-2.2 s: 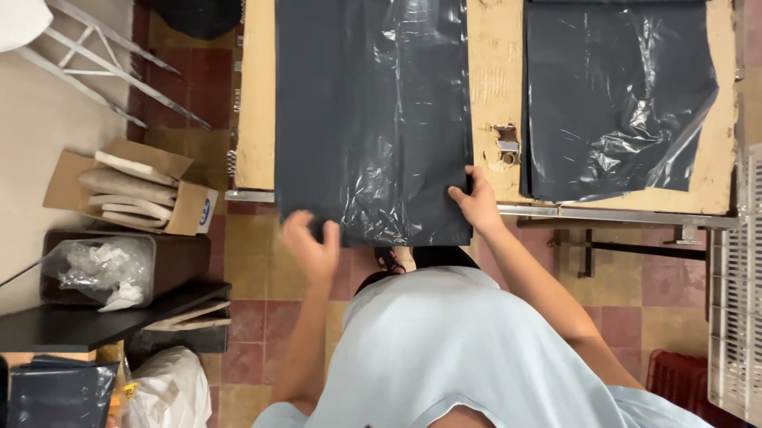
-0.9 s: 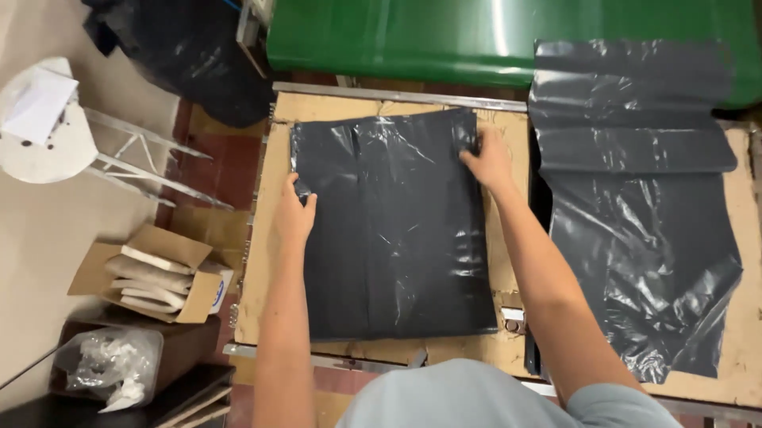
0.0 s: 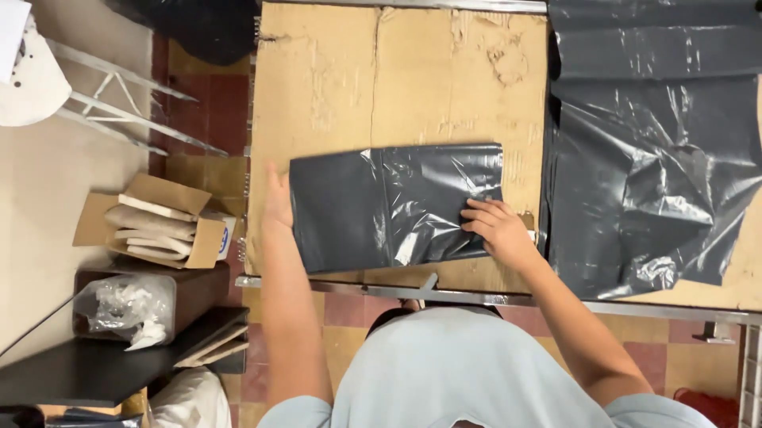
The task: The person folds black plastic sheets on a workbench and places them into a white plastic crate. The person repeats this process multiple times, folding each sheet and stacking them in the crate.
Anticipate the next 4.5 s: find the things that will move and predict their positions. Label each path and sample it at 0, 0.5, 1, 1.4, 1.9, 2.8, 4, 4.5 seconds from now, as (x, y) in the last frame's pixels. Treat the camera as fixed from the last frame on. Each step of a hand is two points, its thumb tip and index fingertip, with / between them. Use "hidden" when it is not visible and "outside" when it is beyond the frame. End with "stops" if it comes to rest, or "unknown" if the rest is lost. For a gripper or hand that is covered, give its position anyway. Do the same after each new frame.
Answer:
black plastic sheet: (396, 207) (396, 211) (409, 188) (400, 184) (411, 184) (396, 210) (414, 220) (414, 220)
black plastic sheet: (652, 160) (652, 160) (652, 160) (652, 160) (652, 160) (652, 160) (664, 161) (642, 214)
left hand: (273, 166)/(309, 160) (417, 158)/(417, 143) (331, 162)/(309, 144) (350, 196)/(319, 169) (342, 269)/(339, 269) (363, 210)/(340, 195) (596, 249)/(608, 238) (589, 253)/(604, 237)
right hand: (480, 230)/(465, 228) (433, 164)/(435, 148) (439, 125)/(445, 98) (456, 135)/(471, 100) (451, 225)/(459, 185) (651, 230)/(650, 230) outside outside

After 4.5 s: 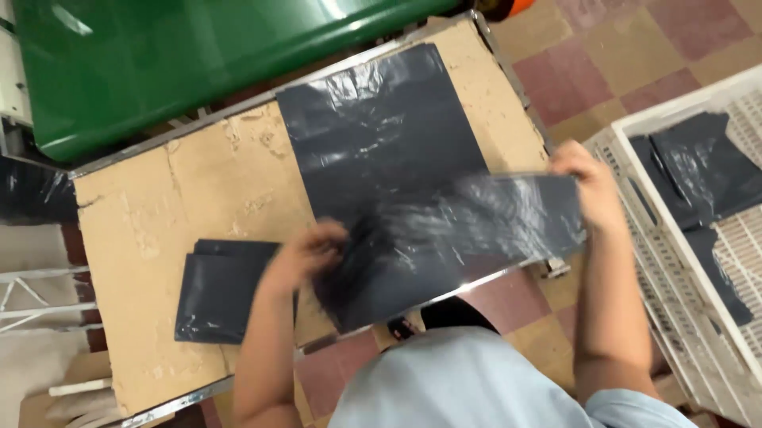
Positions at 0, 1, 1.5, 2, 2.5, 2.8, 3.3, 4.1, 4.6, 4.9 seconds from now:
black plastic sheet: (229, 291) (229, 291) (229, 291) (229, 291) (229, 291) (229, 291) (229, 291) (244, 282) hidden hidden
black plastic sheet: (411, 196) (393, 182) (401, 210) (406, 205) (414, 208) (431, 198) (452, 199) (404, 218) (247, 272) (236, 281)
left hand: (335, 254)/(342, 236) (334, 142)/(363, 149) (311, 192)/(307, 191) (390, 215)/(362, 186) (415, 283)/(399, 284) (374, 171)/(400, 205) (402, 188)/(387, 180) (190, 290)/(184, 281) (153, 304)/(165, 295) (183, 307)/(168, 310)
right hand: (552, 176)/(553, 181) (412, 92)/(408, 81) (477, 221)/(470, 213) (399, 191)/(402, 154) (418, 280)/(405, 265) (459, 226)/(457, 235) (490, 206)/(505, 199) (413, 198)/(423, 207) (231, 256)/(230, 258) (205, 301)/(194, 276)

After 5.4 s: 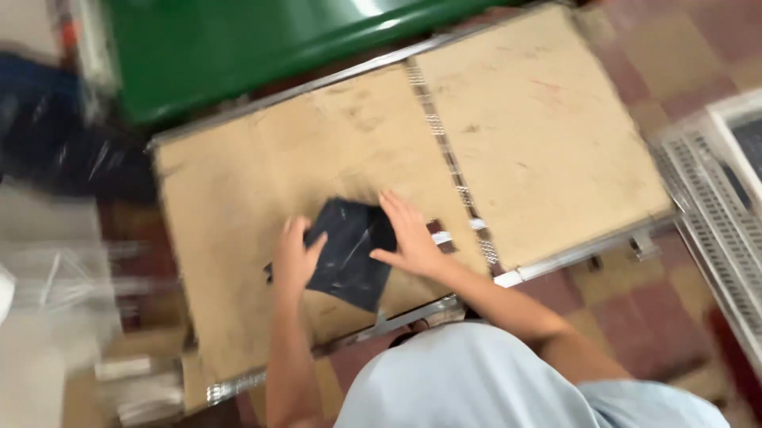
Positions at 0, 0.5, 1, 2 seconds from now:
black plastic sheet: (348, 252) (663, 187) outside outside
left hand: (323, 235)/(309, 228) (671, 168)/(635, 94) outside outside
right hand: (370, 256)/(378, 198) (684, 217)/(714, 192) outside (733, 157)/(755, 134)

